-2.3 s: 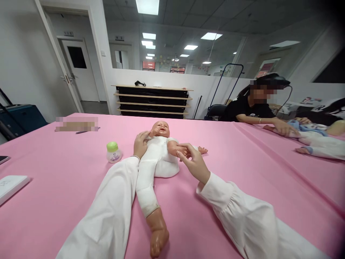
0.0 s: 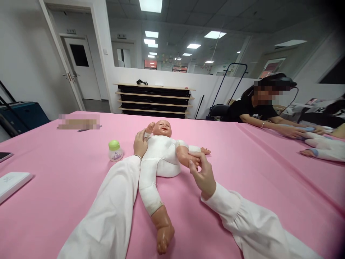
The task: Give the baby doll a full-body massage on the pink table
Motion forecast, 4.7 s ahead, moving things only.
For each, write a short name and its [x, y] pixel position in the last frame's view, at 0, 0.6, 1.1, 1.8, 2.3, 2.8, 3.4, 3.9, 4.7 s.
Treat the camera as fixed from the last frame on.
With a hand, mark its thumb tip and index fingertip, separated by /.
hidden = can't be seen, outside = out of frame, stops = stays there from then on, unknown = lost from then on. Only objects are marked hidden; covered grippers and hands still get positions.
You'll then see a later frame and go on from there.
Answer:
right hand: [189, 160]/[188, 155] outside/[187, 244] [197, 223]/[194, 212] [180, 152]/[182, 151] [191, 217]/[190, 211] [187, 244]/[189, 238] [176, 157]/[180, 157] [182, 167]/[185, 166] outside/[184, 252]

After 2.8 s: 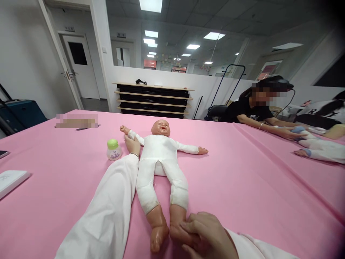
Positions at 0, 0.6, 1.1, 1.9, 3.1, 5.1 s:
right hand: [183, 239]/[185, 233] [174, 156]/[178, 155] [180, 166]/[183, 164] outside/[181, 247] [185, 144]/[180, 140] [192, 141]/[196, 139]

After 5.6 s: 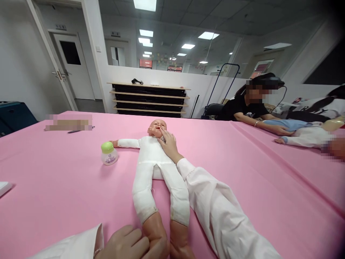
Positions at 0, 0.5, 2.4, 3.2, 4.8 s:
right hand: [158, 138]/[159, 128] [159, 138]/[159, 130] [193, 141]/[195, 138] [183, 136]/[189, 131] unknown

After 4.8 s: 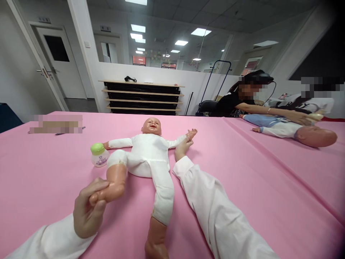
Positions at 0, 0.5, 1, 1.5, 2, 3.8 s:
left hand: [101, 198]/[105, 184] [132, 243]/[137, 240] [153, 251]/[155, 241] [139, 245]/[146, 238] [108, 198]/[109, 181] [140, 244]/[146, 239]

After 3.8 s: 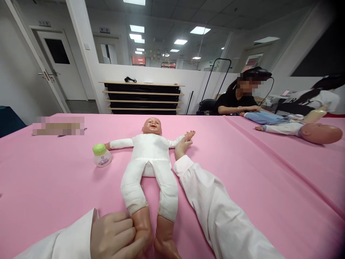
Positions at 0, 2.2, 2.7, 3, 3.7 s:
left hand: [142, 240]/[148, 236] [130, 222]/[137, 216] [146, 248]/[147, 238] [138, 255]/[147, 241] [129, 181]/[134, 167]

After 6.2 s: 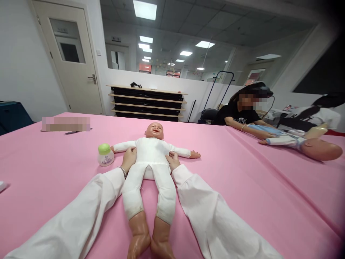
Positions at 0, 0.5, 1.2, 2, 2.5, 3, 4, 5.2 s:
left hand: [136, 149]/[138, 149] [136, 149]/[138, 151] [136, 150]/[138, 151] [136, 150]/[138, 150] [184, 128]/[183, 120] [188, 143]/[189, 138] [187, 141]/[187, 139] [188, 144]/[186, 147]

